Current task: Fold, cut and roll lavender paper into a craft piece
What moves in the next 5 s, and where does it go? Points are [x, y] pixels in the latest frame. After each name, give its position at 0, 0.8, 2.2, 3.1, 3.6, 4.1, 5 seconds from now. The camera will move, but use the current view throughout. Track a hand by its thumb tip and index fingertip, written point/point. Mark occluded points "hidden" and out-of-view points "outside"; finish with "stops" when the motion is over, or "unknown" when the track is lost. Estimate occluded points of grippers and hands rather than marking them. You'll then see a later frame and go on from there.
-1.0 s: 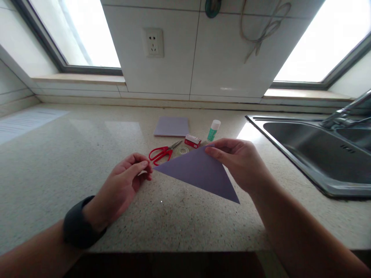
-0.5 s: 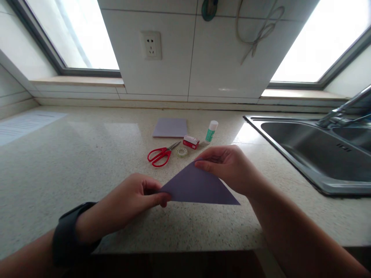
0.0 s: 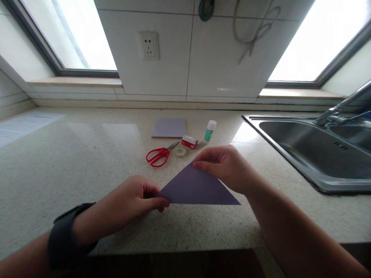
folded lavender paper triangle: [196, 188] [196, 189] [192, 186] [194, 186] [189, 186] [189, 187] [194, 206]
left hand: [168, 203]/[164, 213] [169, 200]/[159, 213] [194, 252]/[185, 199] [175, 240]/[189, 206] [183, 255]/[181, 203] [174, 248]/[158, 198] [165, 251]/[178, 236]
right hand: [192, 164]/[191, 166] [191, 163]/[190, 168] [191, 164]/[190, 167] [171, 266]/[178, 202] [209, 249]/[205, 208] [220, 248]/[216, 208] [209, 254]/[207, 217]

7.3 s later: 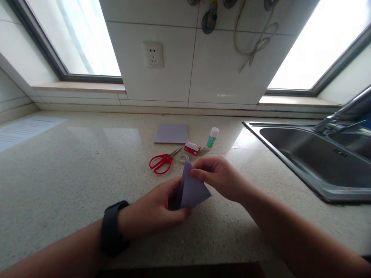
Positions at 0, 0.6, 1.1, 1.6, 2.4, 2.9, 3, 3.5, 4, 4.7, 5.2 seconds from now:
folded lavender paper triangle: [192, 188] [194, 188] [195, 187] [196, 186] [197, 184] [197, 184] [194, 179] [187, 172] [188, 195] [187, 178] [188, 175]
left hand: [193, 212]/[201, 187] [192, 206]/[201, 193] [192, 207]/[198, 199] [192, 207]/[198, 201] [192, 197]/[195, 202] [193, 197]/[195, 202] [192, 194]/[195, 198] [191, 188]/[194, 189] [178, 174]/[179, 176] [172, 168]/[170, 165] [172, 168]/[171, 164]
right hand: [189, 172]/[189, 177] [193, 167]/[194, 174] [194, 166]/[195, 173] [195, 165]/[197, 173] [199, 161]/[200, 169] [199, 160]/[199, 167] [197, 162]/[195, 166] [194, 165]/[196, 174] [190, 181]/[193, 186] [193, 166]/[196, 178] [196, 163]/[195, 169]

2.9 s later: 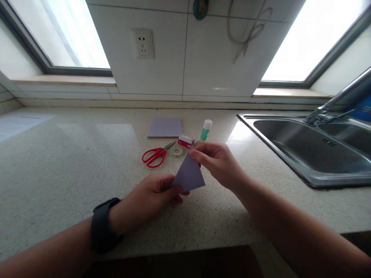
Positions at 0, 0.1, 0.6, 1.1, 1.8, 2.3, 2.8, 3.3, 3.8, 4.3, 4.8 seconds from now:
folded lavender paper triangle: [188, 175] [186, 170] [179, 164] [180, 186] [178, 169] [179, 166] [177, 166] [178, 163] [178, 190] [173, 193] [172, 183]
left hand: [185, 188]/[188, 193] [184, 185]/[187, 188] [182, 179]/[186, 180] [169, 166]/[171, 168] [162, 159]/[161, 157] [163, 160]/[162, 156] [160, 158]/[157, 156] [159, 157]/[158, 156] [178, 177]/[177, 187] [176, 173]/[175, 186] [171, 169]/[172, 181]
right hand: [190, 151]/[190, 158] [188, 153]/[187, 157] [186, 156]/[188, 166] [182, 172]/[185, 178] [184, 157]/[188, 169] [186, 154]/[187, 160] [182, 159]/[184, 166] [182, 157]/[185, 165] [181, 178]/[188, 185] [179, 179]/[188, 186] [193, 172]/[200, 178]

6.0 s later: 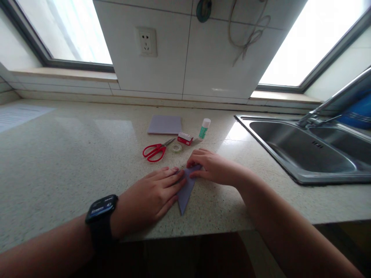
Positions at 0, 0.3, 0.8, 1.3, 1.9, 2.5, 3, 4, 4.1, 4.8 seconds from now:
folded lavender paper triangle: [185, 190] [187, 187] [186, 184] [188, 187] [187, 188] [181, 193] [173, 191] [171, 158] [173, 156] [181, 160]
red-handled scissors: [158, 151] [158, 151] [158, 151] [158, 151] [158, 151] [156, 152] [162, 153] [168, 154] stops
left hand: [178, 198]/[191, 182] [175, 203]/[190, 191] [184, 206]/[193, 202] [188, 225]/[197, 200] [191, 257]/[199, 200] [184, 207]/[179, 184] [175, 208]/[171, 178] [166, 154]/[170, 156] [166, 154]/[171, 158] [169, 167]/[175, 163]
right hand: [190, 175]/[189, 170] [190, 175]/[189, 170] [192, 177]/[190, 171] [192, 178]/[189, 174] [192, 184]/[182, 163] [161, 163]/[151, 149] [162, 158]/[167, 159] [182, 154]/[186, 156] [185, 153]/[187, 155] [195, 151]/[192, 149]

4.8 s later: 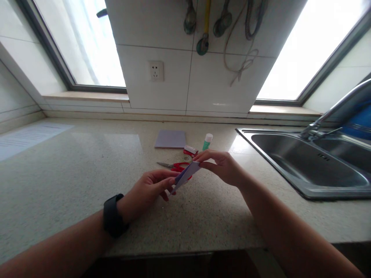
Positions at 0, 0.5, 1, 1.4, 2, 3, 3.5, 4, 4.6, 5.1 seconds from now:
folded lavender paper triangle: [187, 174] [186, 172] [188, 171] [188, 171] [188, 174] [174, 173] [169, 174] [174, 176] [177, 176] [183, 164]
red-handled scissors: [176, 167] [176, 167] [176, 167] [176, 167] [176, 167] [183, 180] [195, 174] [200, 154] [200, 160] [210, 153]
left hand: [176, 180]/[181, 176] [173, 173]/[178, 174] [171, 172]/[175, 169] [171, 172]/[174, 169] [171, 172]/[174, 169] [172, 175]/[177, 174] [170, 175]/[167, 170] [174, 176]/[170, 174] [177, 178]/[177, 178] [170, 168]/[169, 170]
right hand: [199, 165]/[197, 163] [201, 163]/[196, 162] [203, 162]/[199, 159] [203, 163]/[201, 159] [204, 164]/[202, 160] [186, 177]/[179, 172] [200, 177]/[202, 177] [196, 160]/[194, 159] [190, 174]/[197, 172] [198, 161]/[203, 161]

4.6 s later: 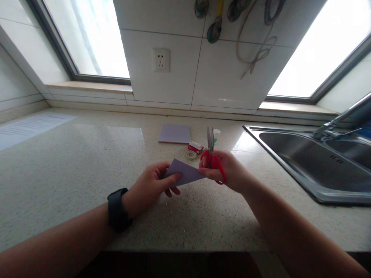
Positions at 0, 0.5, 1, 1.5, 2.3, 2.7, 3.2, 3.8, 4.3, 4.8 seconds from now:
folded lavender paper triangle: [183, 172] [189, 160] [172, 158] [160, 153] [153, 147] [153, 147] [159, 145] [158, 146] [155, 147] [156, 149]
red-handled scissors: [212, 158] [222, 149] [211, 153] [205, 165] [200, 184] [199, 183] [198, 182] [201, 175] [201, 177] [200, 179]
left hand: [183, 175]/[182, 174] [175, 164]/[173, 165] [185, 171]/[188, 168] [175, 163]/[171, 168] [166, 155]/[165, 157] [164, 153]/[164, 155] [161, 151]/[164, 159] [160, 152]/[163, 160] [165, 155]/[166, 159] [171, 160]/[172, 159]
right hand: [197, 171]/[204, 169] [206, 158]/[211, 158] [193, 159]/[201, 163] [203, 165]/[198, 179] [199, 190]/[204, 208] [196, 191]/[201, 208] [196, 189]/[198, 207] [203, 174]/[198, 196] [202, 176]/[198, 197] [203, 182]/[200, 201]

